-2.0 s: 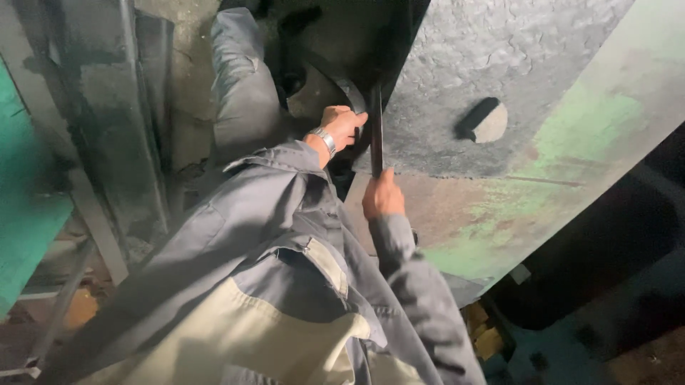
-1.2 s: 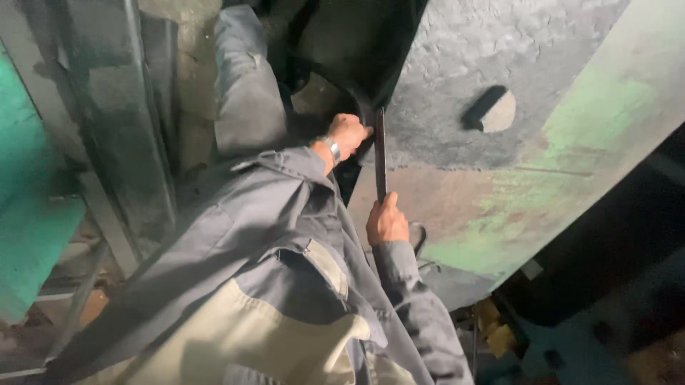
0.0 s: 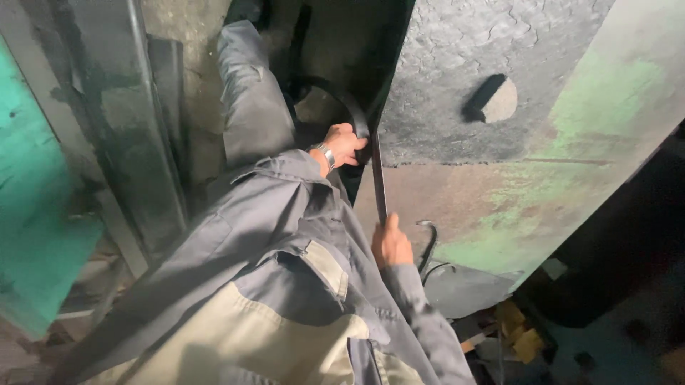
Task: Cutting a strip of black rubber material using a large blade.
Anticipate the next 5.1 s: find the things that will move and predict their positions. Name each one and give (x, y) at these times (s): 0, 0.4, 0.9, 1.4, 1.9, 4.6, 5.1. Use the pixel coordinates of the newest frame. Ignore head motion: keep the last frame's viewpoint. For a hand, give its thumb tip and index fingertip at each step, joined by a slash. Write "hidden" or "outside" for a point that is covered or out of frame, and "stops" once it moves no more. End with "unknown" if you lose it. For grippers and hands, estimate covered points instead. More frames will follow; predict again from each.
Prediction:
large steel cleaver: (379, 182) (374, 150) (362, 181) (424, 216) (368, 237) hidden hidden
long black rubber strip: (345, 98) (350, 123) (346, 157) (284, 212) (136, 298) hidden hidden
left hand: (365, 140)/(361, 137) (361, 148)/(352, 146) (348, 162)/(346, 159) (287, 220)/(289, 206) (130, 308)/(139, 284) unknown
right hand: (377, 220)/(389, 215) (376, 198)/(385, 197) (365, 209)/(371, 207) (400, 243)/(417, 233) (290, 218)/(310, 199) unknown

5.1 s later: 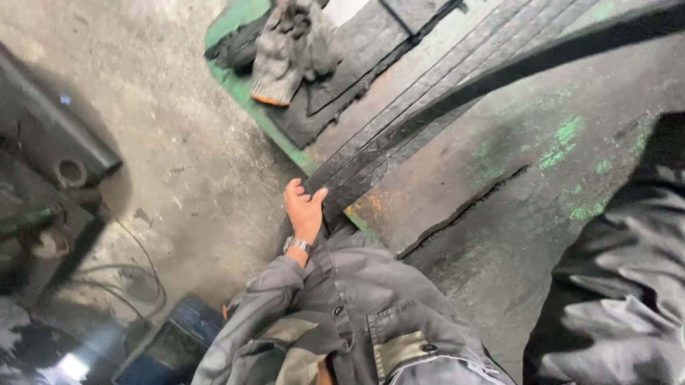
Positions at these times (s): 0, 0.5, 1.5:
long black rubber strip: (503, 75) (477, 58) (470, 55)
left hand: (325, 191)/(300, 179) (349, 182)/(339, 151) (319, 207)/(305, 180)

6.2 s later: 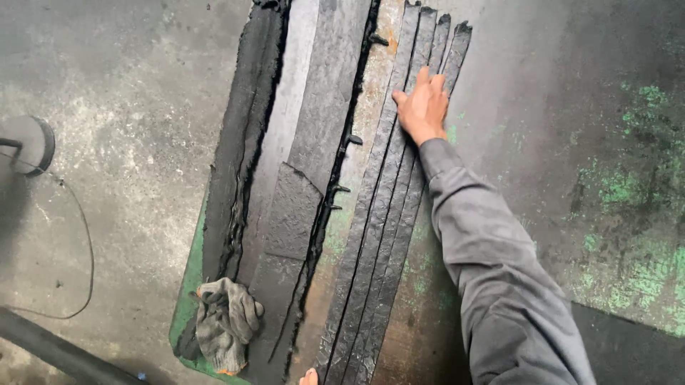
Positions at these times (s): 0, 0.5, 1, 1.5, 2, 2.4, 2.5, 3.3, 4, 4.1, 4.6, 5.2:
long black rubber strip: (383, 192) (380, 212) (359, 233) (344, 221) stops
right hand: (397, 90)/(425, 66) (379, 180)/(400, 157) (357, 270)/(368, 242) outside outside outside outside outside outside outside outside outside

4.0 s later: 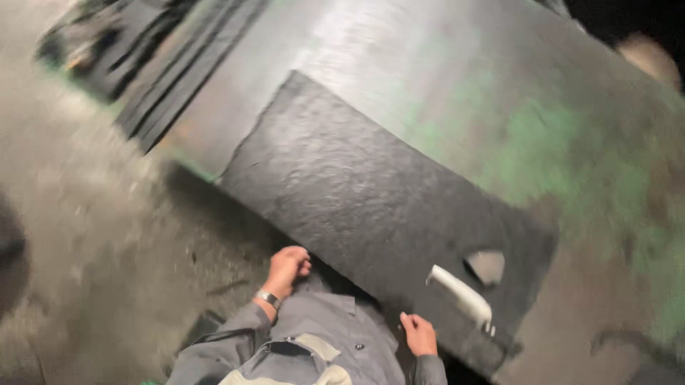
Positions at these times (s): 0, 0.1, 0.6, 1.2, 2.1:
left hand: (303, 254)/(305, 252) (304, 275)/(306, 276) (256, 380)/(261, 377) outside outside
right hand: (402, 314)/(403, 321) (402, 318)/(406, 325) (367, 306)/(373, 291) (309, 325)/(311, 288) (286, 334)/(290, 305)

